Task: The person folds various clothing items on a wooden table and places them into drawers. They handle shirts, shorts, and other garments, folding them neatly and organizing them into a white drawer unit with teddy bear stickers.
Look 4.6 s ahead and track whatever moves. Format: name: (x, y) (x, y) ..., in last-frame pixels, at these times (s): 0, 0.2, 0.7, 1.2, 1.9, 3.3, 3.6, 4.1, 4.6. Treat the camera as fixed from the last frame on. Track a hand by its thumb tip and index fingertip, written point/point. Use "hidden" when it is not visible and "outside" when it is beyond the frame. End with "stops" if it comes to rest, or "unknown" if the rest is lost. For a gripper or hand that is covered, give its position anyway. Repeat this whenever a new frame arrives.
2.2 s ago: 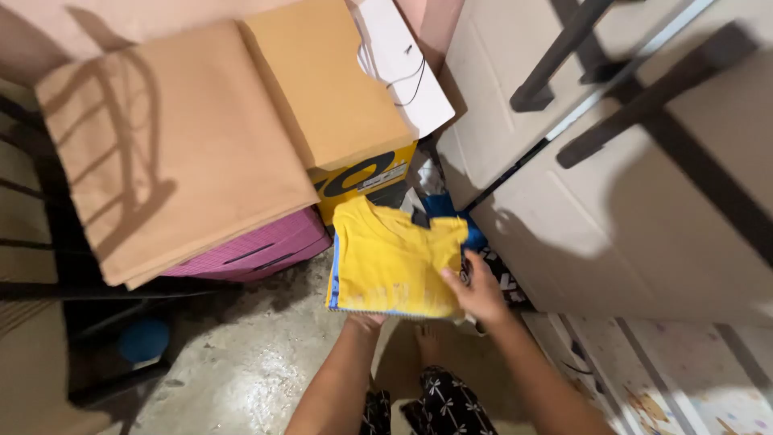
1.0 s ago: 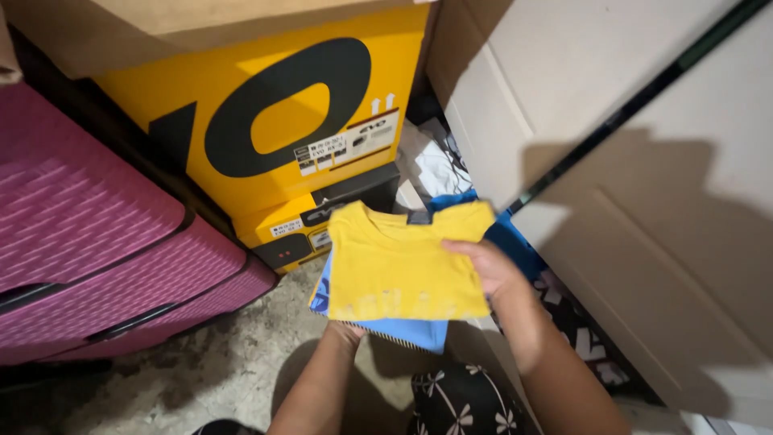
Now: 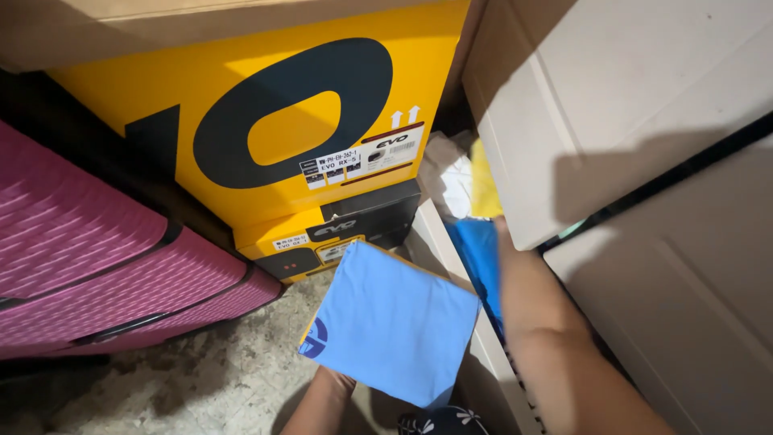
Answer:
stack of folded clothes with light blue shirt: (393, 324) (393, 314) (388, 307) (386, 303) (484, 194) (471, 170) (471, 170) (457, 191) (457, 191)
left hand: (350, 284)/(389, 273) (349, 279)/(389, 269) (346, 277)/(391, 265) (346, 267)/(397, 256) (484, 102)/(490, 108) (452, 275)/(443, 235) (451, 275)/(444, 235) (396, 290)/(368, 238) (353, 389)/(282, 336)
right hand: (511, 158)/(502, 149) (531, 147)/(519, 138) (522, 185)/(507, 182) (484, 256)/(492, 244) (482, 212)/(476, 196) (420, 169)/(445, 151) (425, 182)/(437, 159) (445, 257)/(456, 251) (476, 300)/(481, 279)

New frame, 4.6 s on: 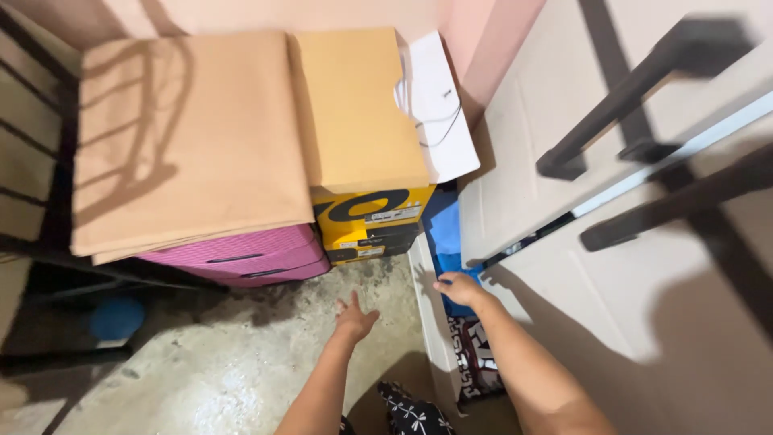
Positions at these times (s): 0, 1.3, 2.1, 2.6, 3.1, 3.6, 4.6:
left hand: (378, 312)/(350, 288) outside outside unknown
right hand: (433, 285)/(439, 278) outside outside unknown

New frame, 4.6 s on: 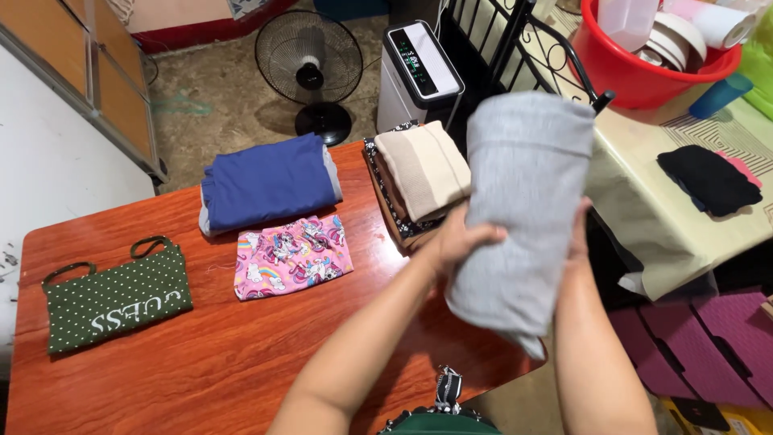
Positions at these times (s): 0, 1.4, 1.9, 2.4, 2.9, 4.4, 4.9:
folded light gray sweatpants: (522, 217) (460, 309) (460, 309) (460, 309) (460, 309) hidden hidden
folded cream and beige striped knit garment: (423, 169) (435, 164) (518, 165) (649, 322) outside outside outside
folded brown and black floral garments: (386, 193) (384, 165) (443, 141) (552, 246) outside outside outside
left hand: (500, 234)/(495, 209) (427, 167)/(409, 175) (496, 187)/(472, 162) (585, 325)/(579, 242) outside outside outside
right hand: (575, 205)/(530, 189) (451, 209)/(452, 184) (559, 206)/(527, 201) (683, 331)/(625, 287) outside outside outside

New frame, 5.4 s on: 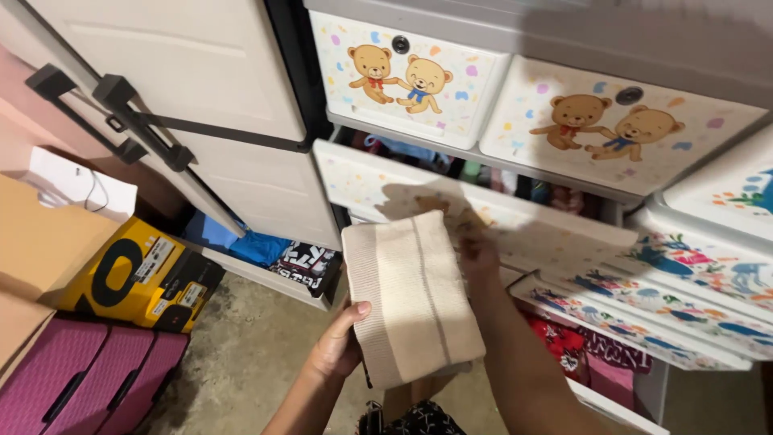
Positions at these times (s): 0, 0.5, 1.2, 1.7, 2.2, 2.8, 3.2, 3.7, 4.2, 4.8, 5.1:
folded cream and beige striped knit garment: (412, 297) (443, 281) (464, 213) (468, 202) (445, 98) (419, 153) (415, 148) (420, 151) (385, 148) (395, 146) (400, 145)
folded brown and black floral garments: (366, 369) (373, 255) (409, 198) (420, 227) (295, 180) (339, 175) (346, 182) (347, 184) (344, 185) (383, 127) (409, 190)
wide white drawer with teddy bear print: (465, 215) (447, 269) (437, 262) stops
left hand: (363, 305)/(374, 278) (397, 290)/(399, 255) (462, 256)/(415, 194) (414, 221)/(385, 205) (278, 192)/(279, 179) (324, 186)/(322, 173) (330, 195)/(328, 182) (333, 201)/(333, 185) (330, 198)/(331, 184) (376, 163)/(369, 147) (349, 165)/(355, 168)
right hand: (474, 238)/(476, 233) (453, 278)/(441, 274) (434, 242)/(493, 174) (486, 211)/(482, 184) (439, 163)/(454, 121) (388, 181)/(384, 151) (400, 169)/(377, 140) (377, 143)/(366, 122) (386, 166)/(397, 126) (467, 152)/(429, 150) (451, 190)/(449, 191)

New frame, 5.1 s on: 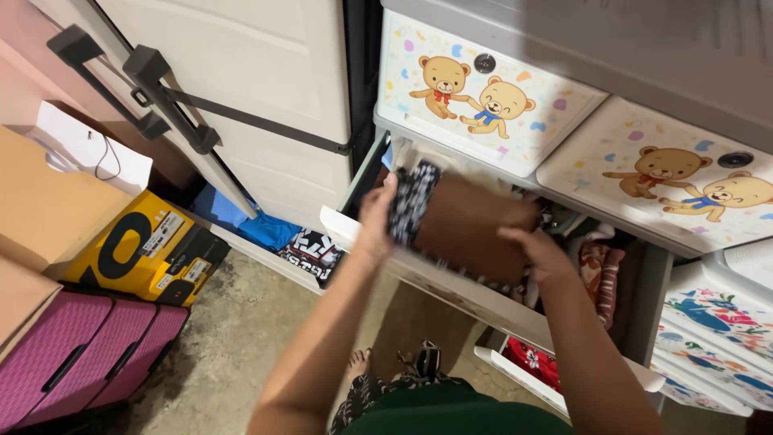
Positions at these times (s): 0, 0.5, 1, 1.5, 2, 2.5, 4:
folded brown and black floral garments: (465, 227) (434, 221) stops
wide white drawer with teddy bear print: (477, 302) (477, 302) (477, 302) (477, 302) (477, 302) (477, 302) (506, 233)
left hand: (402, 190)/(403, 188) (400, 197)/(405, 141) (436, 233)/(439, 184) (435, 184)/(425, 151) (435, 163)/(409, 134) (432, 214)/(406, 176) (468, 210)/(420, 175)
right hand: (504, 227)/(498, 224) (455, 225)/(464, 214) (433, 240)/(445, 199) (448, 213)/(477, 184) (448, 184)/(479, 165) (452, 242)/(473, 196) (512, 248)/(517, 234)

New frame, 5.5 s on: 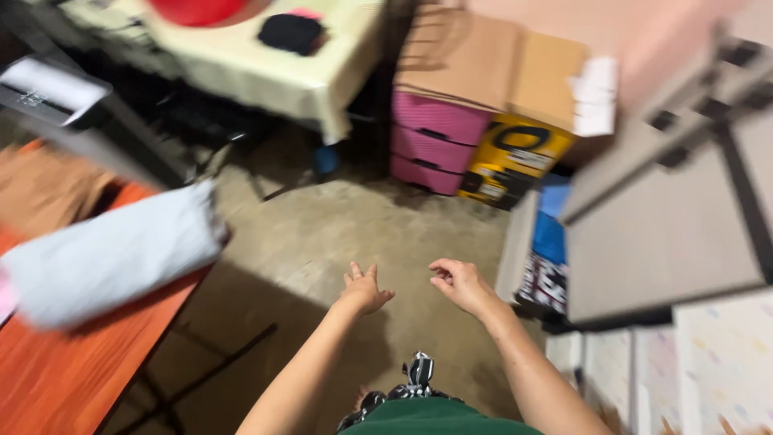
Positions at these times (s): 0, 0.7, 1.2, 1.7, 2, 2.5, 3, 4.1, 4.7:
folded light gray sweatpants: (115, 254) (115, 254) (110, 256) (86, 299) (80, 299) (54, 299) (49, 301) (20, 182) (239, 164)
folded tan shorts: (48, 187) (48, 187) (48, 187) (48, 187) (48, 187) (41, 190) outside (115, 249) (271, 244)
left hand: (392, 294)/(373, 263) (213, 322)/(200, 312) (129, 287)/(131, 302) (60, 318)/(79, 323) (61, 320)/(84, 327) (45, 318)/(74, 319) (38, 321)/(79, 306) (67, 255)/(110, 244) (233, 243)/(267, 245)
right hand: (434, 282)/(433, 269) (287, 308)/(281, 297) (145, 226)/(134, 197) (129, 216)/(142, 216) (71, 194)/(100, 199) (65, 209)/(115, 194) outside (142, 243)/(182, 215) (326, 236)/(361, 232)

